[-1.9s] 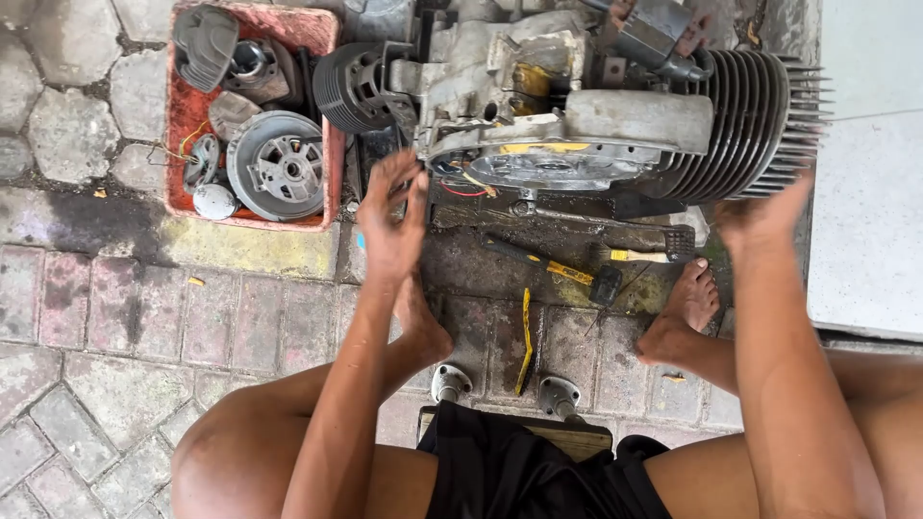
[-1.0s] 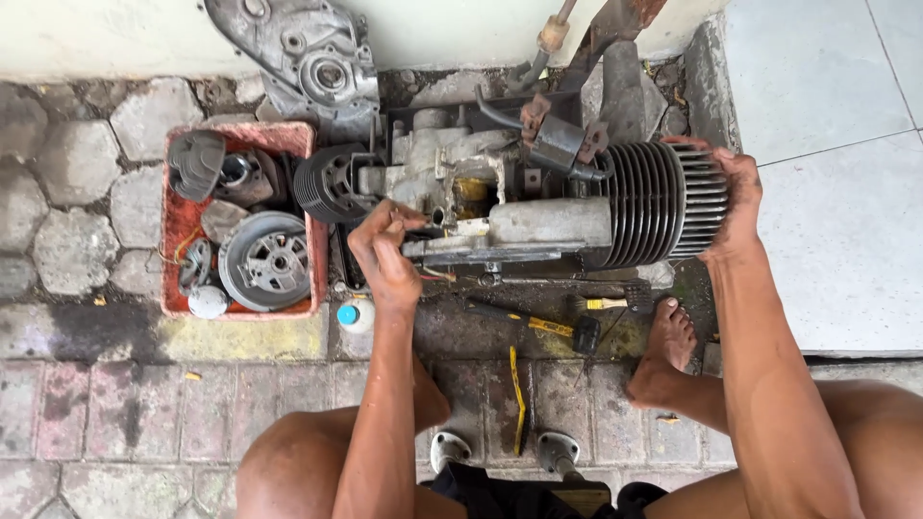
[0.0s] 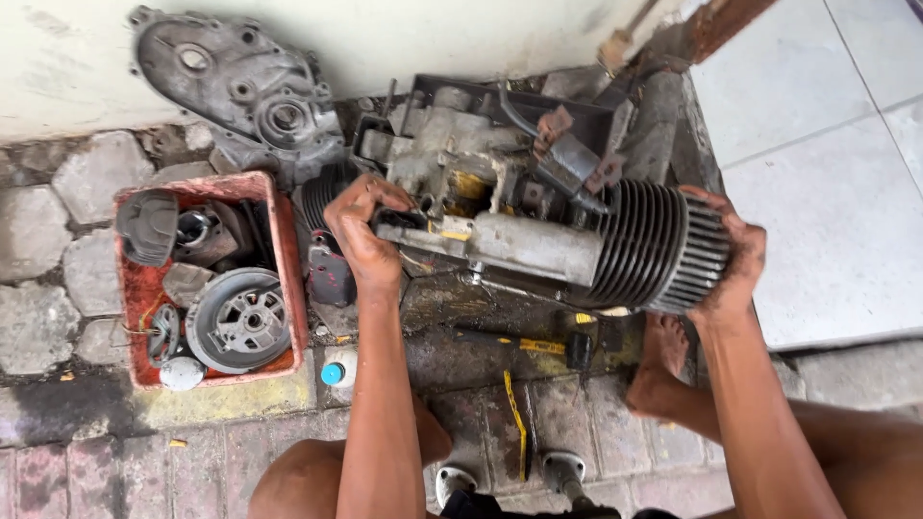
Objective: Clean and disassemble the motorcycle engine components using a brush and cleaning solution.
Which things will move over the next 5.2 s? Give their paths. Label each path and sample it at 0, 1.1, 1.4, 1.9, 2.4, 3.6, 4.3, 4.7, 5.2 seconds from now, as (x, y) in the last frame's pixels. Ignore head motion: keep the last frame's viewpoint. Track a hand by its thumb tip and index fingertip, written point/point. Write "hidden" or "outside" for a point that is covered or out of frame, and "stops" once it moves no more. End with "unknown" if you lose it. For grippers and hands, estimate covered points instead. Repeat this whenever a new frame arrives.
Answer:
motorcycle engine with finned cylinder on its stand: (537, 223) (544, 227) (563, 231) (532, 221) (535, 213) (553, 247) (551, 255) (551, 255) (545, 234)
left hand: (354, 198)/(409, 213) (465, 210)/(428, 183) (554, 210)/(439, 182) (544, 205)/(444, 224) (563, 224)/(474, 215) (563, 226)/(428, 164) (456, 252)/(381, 208) (452, 239)/(436, 233) (460, 264)/(465, 269)
right hand: (729, 219)/(684, 193) (692, 174)/(670, 166) (686, 130)/(692, 134) (615, 116)/(648, 122) (627, 135)/(614, 141) (655, 202)/(673, 221) outside (730, 124)/(793, 76) (561, 157)/(539, 117)

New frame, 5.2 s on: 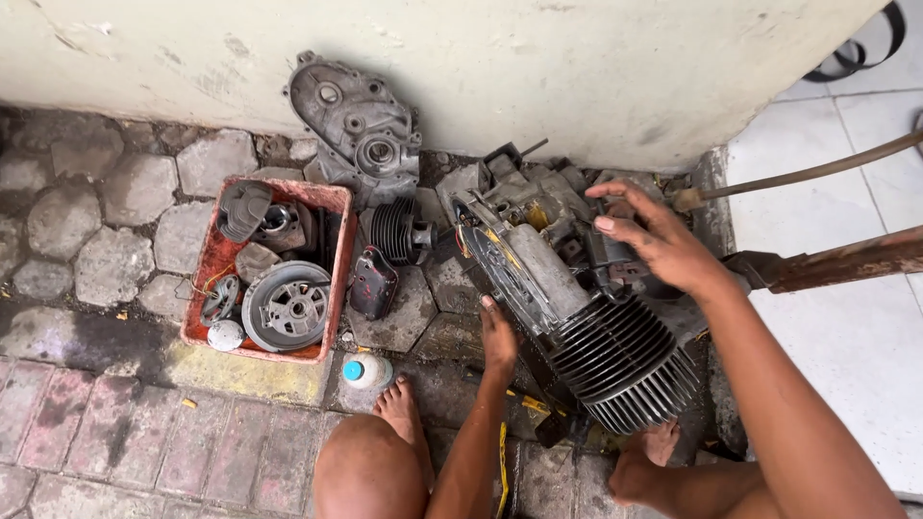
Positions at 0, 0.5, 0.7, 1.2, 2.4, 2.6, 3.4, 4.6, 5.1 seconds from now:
motorcycle engine with finned cylinder on its stand: (570, 288) (572, 304) (568, 301) (567, 297) (556, 292) (562, 272) (573, 259) (551, 217) (554, 222)
left hand: (488, 302)/(490, 311) (488, 310)/(496, 308) (487, 302)/(493, 301) (485, 298)/(496, 297) (490, 265)/(505, 288) (490, 248)/(507, 273) (510, 248)/(502, 256) (575, 338)/(559, 280) (572, 331)/(554, 267)
right hand: (595, 215)/(585, 185) (599, 261)/(587, 241) (611, 246)/(602, 236) (609, 240)/(605, 238) (598, 240)/(608, 241) (614, 237)/(622, 238) (634, 209)/(637, 189) (613, 353)/(634, 313) (599, 355)/(630, 297)

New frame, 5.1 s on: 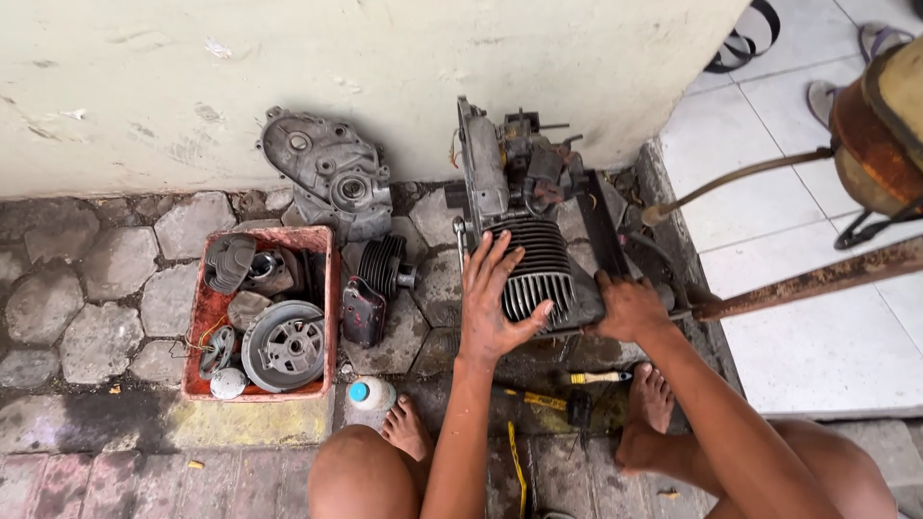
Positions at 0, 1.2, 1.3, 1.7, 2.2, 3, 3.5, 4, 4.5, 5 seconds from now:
white plastic bottle with blue cap: (369, 396) (369, 396) (369, 396) (351, 404) (411, 380) (477, 376) (519, 362) (538, 305) (423, 308) (440, 274)
paintbrush with yellow and black handle: (593, 378) (593, 378) (577, 368) (577, 374) (577, 379) (543, 404) (539, 293) (577, 218) (660, 200) (685, 211)
left hand: (551, 303)/(525, 250) (510, 342)/(485, 243) (480, 361)/(463, 270) (379, 386)/(372, 390) (403, 392)/(408, 362) (485, 374)/(485, 357) (543, 344)/(544, 324) (560, 386)/(544, 290) (433, 323)/(437, 277) (448, 260)/(445, 237)
right hand: (583, 334)/(601, 277) (570, 376)/(580, 361) (596, 381)/(600, 368) (605, 389)/(589, 366) (605, 394)/(588, 375) (592, 401)/(565, 415) (514, 401)/(524, 300) (535, 341)/(550, 271) (591, 290)/(586, 234) (607, 273)/(605, 251)

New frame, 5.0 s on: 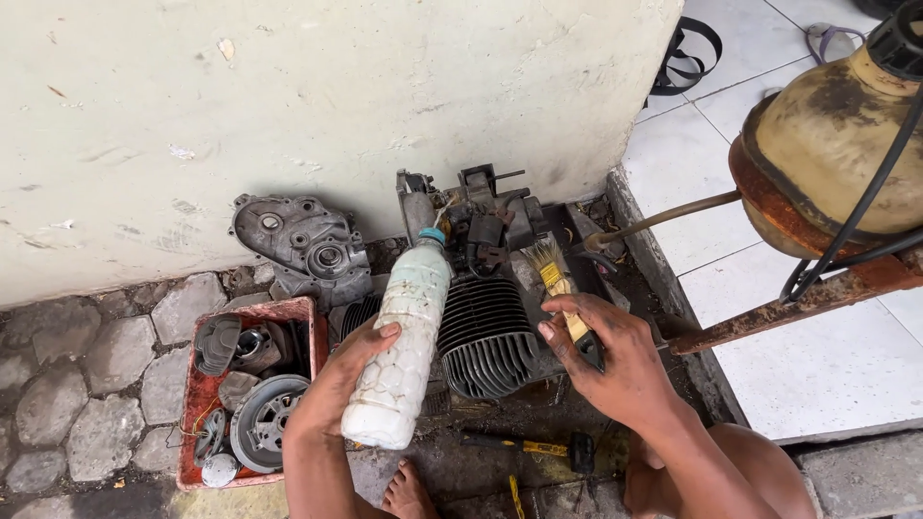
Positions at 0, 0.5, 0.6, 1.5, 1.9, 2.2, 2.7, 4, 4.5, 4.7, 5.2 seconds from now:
white plastic bottle with blue cap: (399, 343) (411, 368) (412, 369) (366, 354) (333, 362) (343, 369) (343, 366) (379, 352) (370, 364) (378, 363) (378, 364)
paintbrush with yellow and black handle: (561, 293) (546, 294) (536, 279) (474, 242) (480, 253) (483, 254) (484, 228) (523, 251) stops
left hand: (391, 337)/(401, 306) (413, 361)/(419, 328) (413, 365)/(423, 328) (390, 364)/(370, 307) (388, 361)/(388, 317) (403, 360)/(400, 312) (396, 355)/(389, 299) (422, 344)/(406, 301) (418, 352)/(419, 315) (421, 349)/(399, 308) (427, 351)/(419, 307)
right hand: (548, 331)/(544, 309) (542, 312)/(531, 283) (530, 294)/(525, 271) (473, 253)/(468, 238) (479, 246)/(470, 248) (488, 246)/(474, 247) (487, 254)/(480, 230) (532, 239)/(520, 243) (527, 226)/(519, 238) stops

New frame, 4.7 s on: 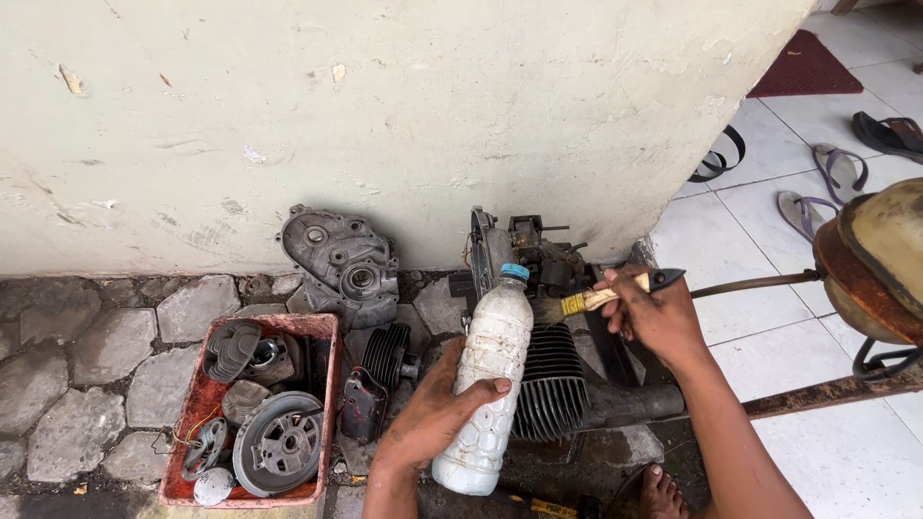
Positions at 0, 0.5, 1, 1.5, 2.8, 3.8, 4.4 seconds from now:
white plastic bottle with blue cap: (487, 383) (492, 384) (481, 389) (480, 384) (462, 398) (489, 418) (486, 421)
paintbrush with yellow and black handle: (594, 298) (596, 297) (592, 301) (554, 281) (601, 343) stops
left hand: (503, 379)/(464, 337) (510, 382)/(486, 339) (497, 382)/(489, 349) (497, 378)/(485, 343) (480, 389)/(473, 359) (510, 409)/(472, 363) (506, 413)/(461, 369)
right hand: (611, 276)/(598, 286) (607, 275)/(593, 286) (602, 282)/(590, 293) (543, 282)/(541, 270) (595, 356)/(589, 343) stops

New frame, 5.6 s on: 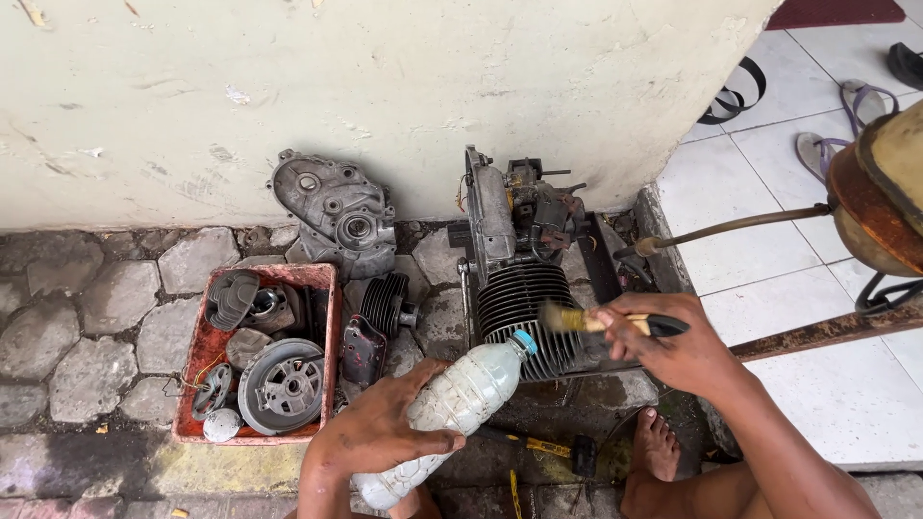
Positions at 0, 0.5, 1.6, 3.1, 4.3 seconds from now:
white plastic bottle with blue cap: (444, 415) (448, 377) (467, 354) (484, 346) (484, 347)
paintbrush with yellow and black handle: (600, 320) (594, 314) (587, 282) (591, 277) (586, 293)
left hand: (462, 439)/(451, 368) (466, 404)/(453, 342) (476, 390)/(460, 316) (495, 390)/(456, 313) (495, 389)/(454, 311)
right hand: (609, 332)/(595, 317) (606, 305)/(592, 311) (591, 269)/(614, 312) (588, 269)/(590, 272) (587, 306)/(588, 283)

